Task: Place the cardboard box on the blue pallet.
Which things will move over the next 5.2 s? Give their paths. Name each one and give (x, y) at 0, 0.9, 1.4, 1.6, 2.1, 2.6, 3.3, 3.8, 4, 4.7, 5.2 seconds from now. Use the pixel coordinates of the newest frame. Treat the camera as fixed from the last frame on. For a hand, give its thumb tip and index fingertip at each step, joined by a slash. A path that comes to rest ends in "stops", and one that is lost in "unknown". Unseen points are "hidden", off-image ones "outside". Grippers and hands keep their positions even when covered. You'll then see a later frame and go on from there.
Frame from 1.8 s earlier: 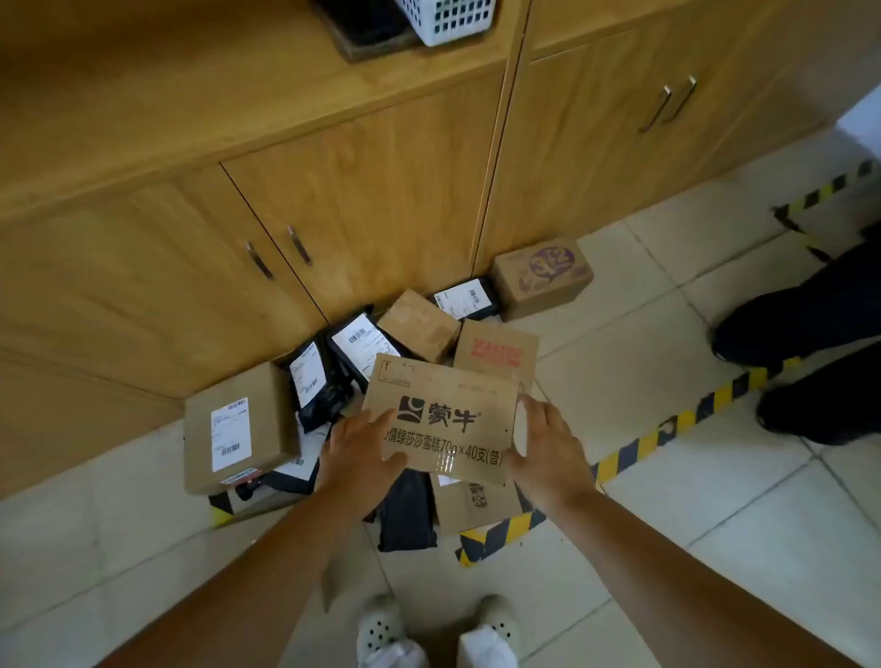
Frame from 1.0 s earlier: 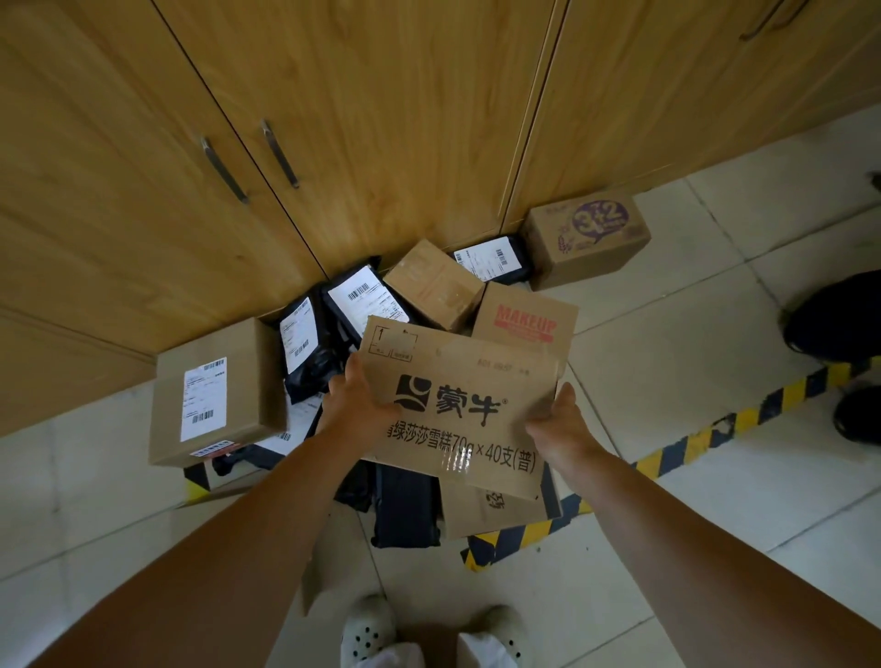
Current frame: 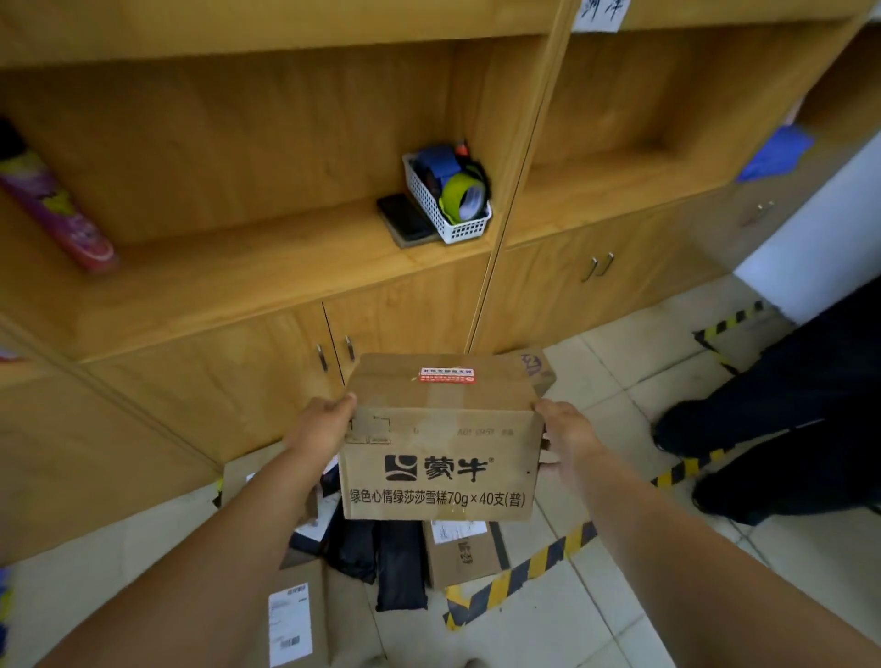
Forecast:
Mengniu-logo cardboard box: (440, 438) (454, 474) (510, 639) outside outside hidden outside hidden hidden hidden outside
left hand: (351, 390)/(349, 416) (340, 429)/(313, 406) (306, 615)/(306, 606) outside outside unknown
right hand: (533, 405)/(532, 410) (588, 479)/(581, 469) (677, 529)/(625, 555) (623, 564)/(574, 598) outside outside outside unknown

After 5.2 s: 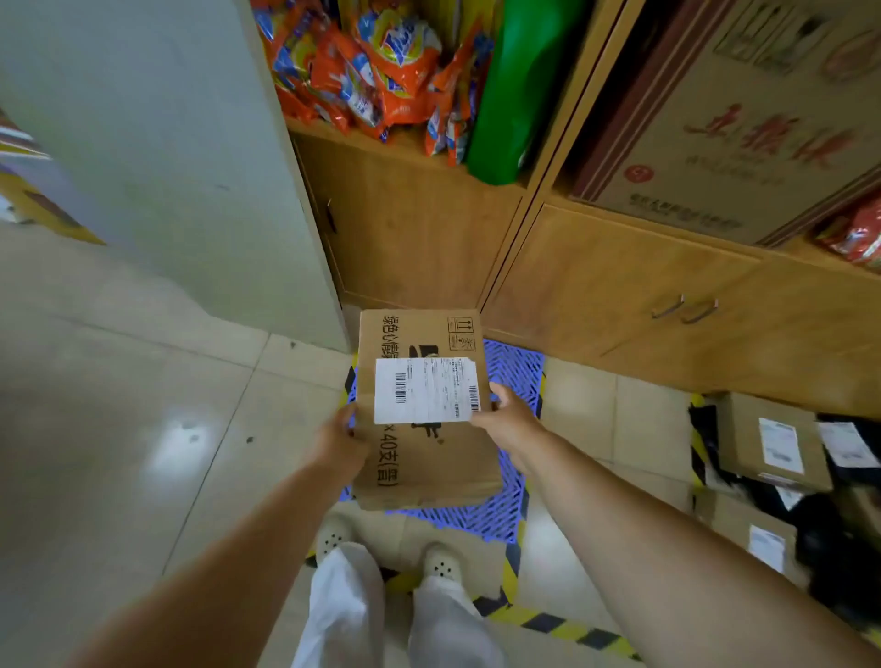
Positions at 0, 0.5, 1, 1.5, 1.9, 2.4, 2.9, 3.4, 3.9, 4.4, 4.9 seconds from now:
Mengniu-logo cardboard box: (424, 408) (411, 391) (407, 402) (406, 408) (414, 409) (417, 355) stops
left hand: (360, 445)/(356, 407) (367, 394)/(364, 381) (391, 419)/(387, 406) (398, 430)/(382, 419) (380, 392)/(368, 360) (377, 361)/(371, 338) (380, 356)/(370, 332) (379, 359)/(368, 334) (390, 358)/(388, 335) (444, 361)/(444, 341) (565, 420)/(558, 397)
right hand: (466, 417)/(489, 383) (430, 388)/(452, 378) (429, 398)/(448, 377) (436, 410)/(444, 382) (423, 432)/(459, 424) (435, 378)/(454, 351) (439, 371)/(451, 341) (435, 371)/(449, 341) (447, 376)/(469, 348) (485, 383)/(514, 353) (608, 462)/(658, 432)

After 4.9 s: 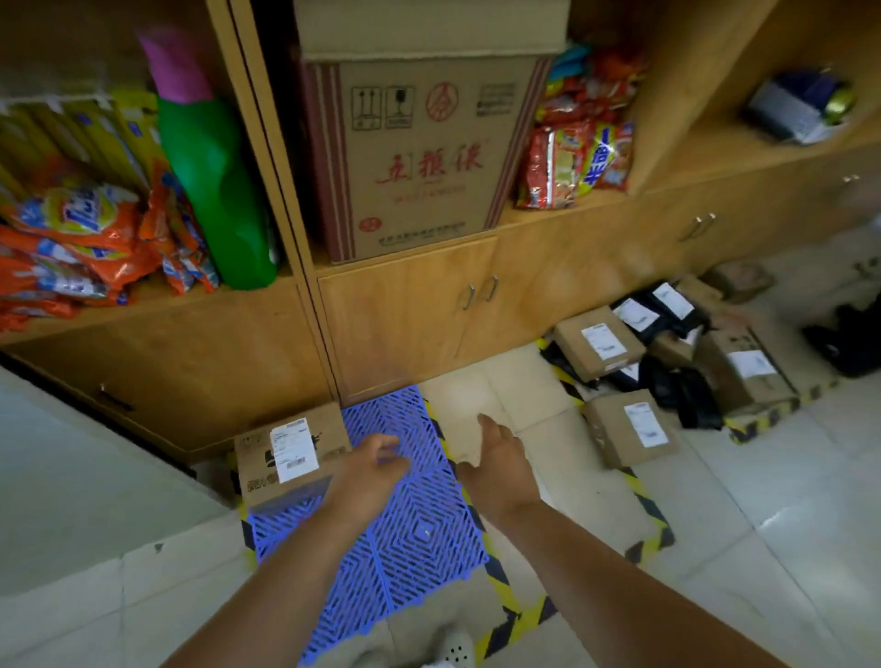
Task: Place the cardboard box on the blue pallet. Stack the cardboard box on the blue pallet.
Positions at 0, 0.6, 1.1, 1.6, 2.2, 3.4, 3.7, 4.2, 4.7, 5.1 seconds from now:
left hand: (409, 450)/(399, 433) (744, 460)/(727, 452) (870, 425)/(863, 414) outside outside outside outside (819, 338)/(800, 338) (769, 385)/(743, 381) (761, 389)/(735, 392)
right hand: (459, 458)/(479, 408) (798, 483)/(812, 450) outside outside outside outside outside (833, 301)/(818, 298) (755, 333)/(740, 326) (743, 342)/(727, 325)

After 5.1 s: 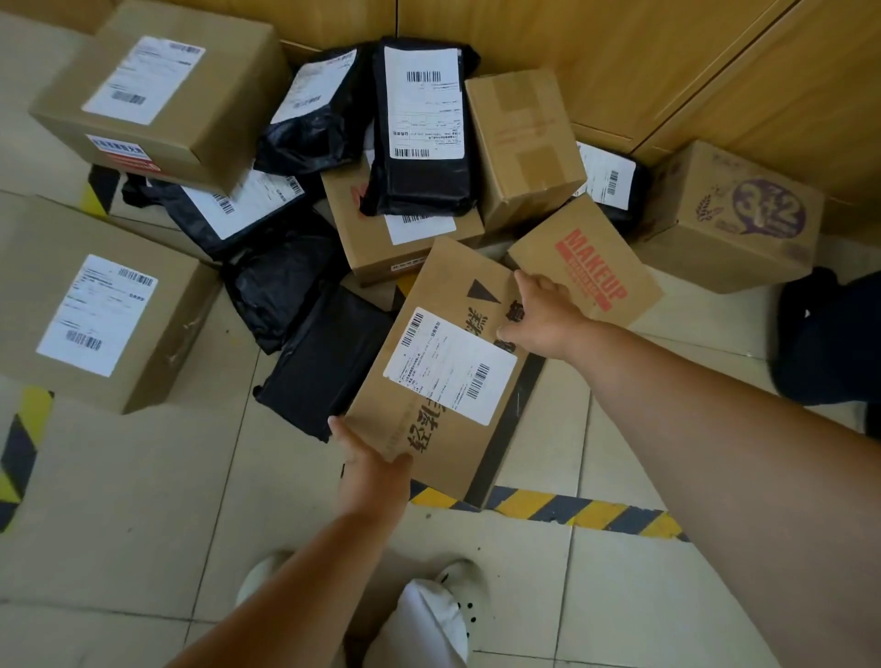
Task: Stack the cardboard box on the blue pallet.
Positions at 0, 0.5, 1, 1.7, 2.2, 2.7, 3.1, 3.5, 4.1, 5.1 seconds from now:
cardboard box with black stripe: (447, 372) (464, 408) (545, 264) hidden hidden hidden hidden hidden hidden hidden
left hand: (398, 454)/(330, 412) (387, 452)/(311, 407) unknown
right hand: (496, 327)/(518, 266) (601, 376)/(615, 336) unknown

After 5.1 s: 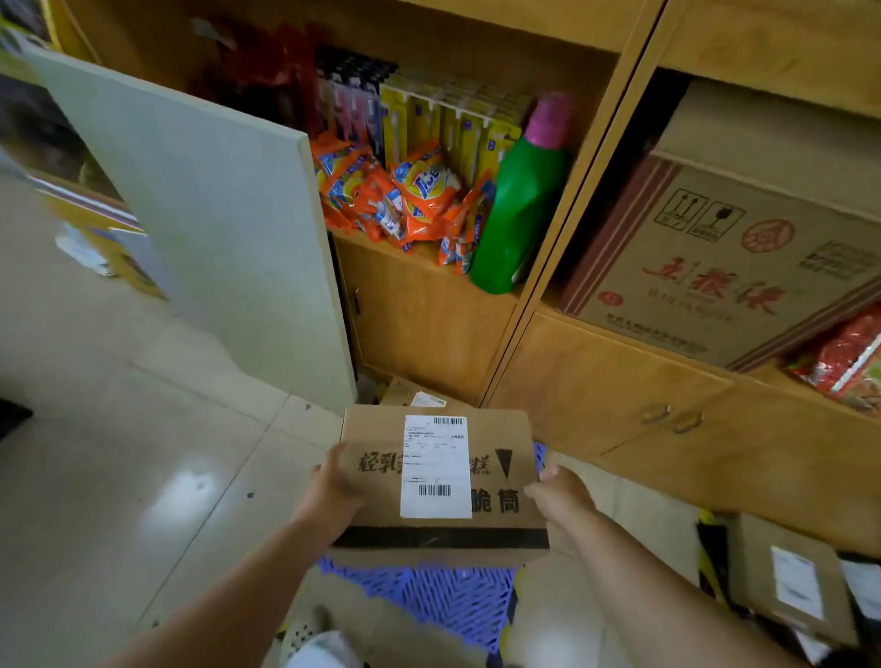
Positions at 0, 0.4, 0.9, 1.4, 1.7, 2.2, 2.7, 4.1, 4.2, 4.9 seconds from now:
Mengniu-logo cardboard box: (424, 397) (424, 397) (424, 397) (424, 397) (424, 397) (424, 397) (424, 418) stops
cardboard box with black stripe: (438, 482) (369, 483) (378, 511) (385, 490) (385, 484) (388, 482) stops
left hand: (359, 497)/(351, 447) (294, 473)/(309, 443) (328, 499)/(341, 475) (343, 487)/(353, 458) (340, 482)/(349, 451) (345, 479)/(347, 444) (371, 423)/(369, 418) (365, 449)/(359, 444) (365, 449)/(360, 443) (366, 444)/(357, 434)
right hand: (525, 489)/(528, 489) (424, 516)/(442, 509) (406, 546)/(433, 533) (409, 522)/(429, 511) (408, 516)/(427, 503) (415, 510)/(437, 495) (426, 454)/(445, 437) (416, 478)/(449, 467) stops

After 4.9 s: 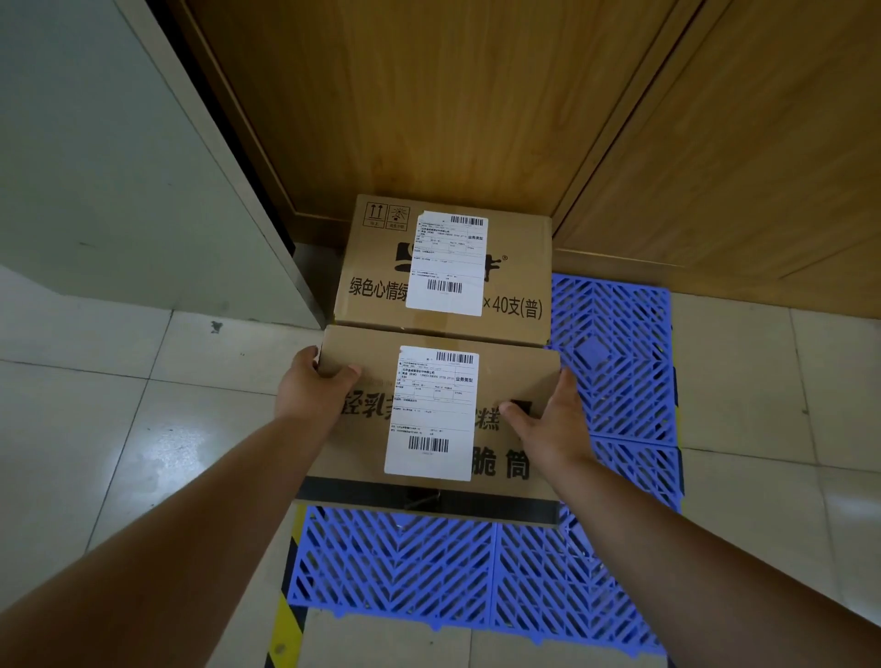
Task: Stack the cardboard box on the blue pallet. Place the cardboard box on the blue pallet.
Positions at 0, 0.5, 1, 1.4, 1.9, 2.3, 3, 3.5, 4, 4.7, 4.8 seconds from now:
cardboard box with black stripe: (434, 423) (461, 407) (461, 407) (461, 407) (461, 407) (461, 407) hidden hidden hidden hidden hidden
left hand: (357, 365)/(327, 347) (384, 386)/(349, 300) unknown
right hand: (503, 400)/(567, 359) (605, 422)/(663, 336) unknown

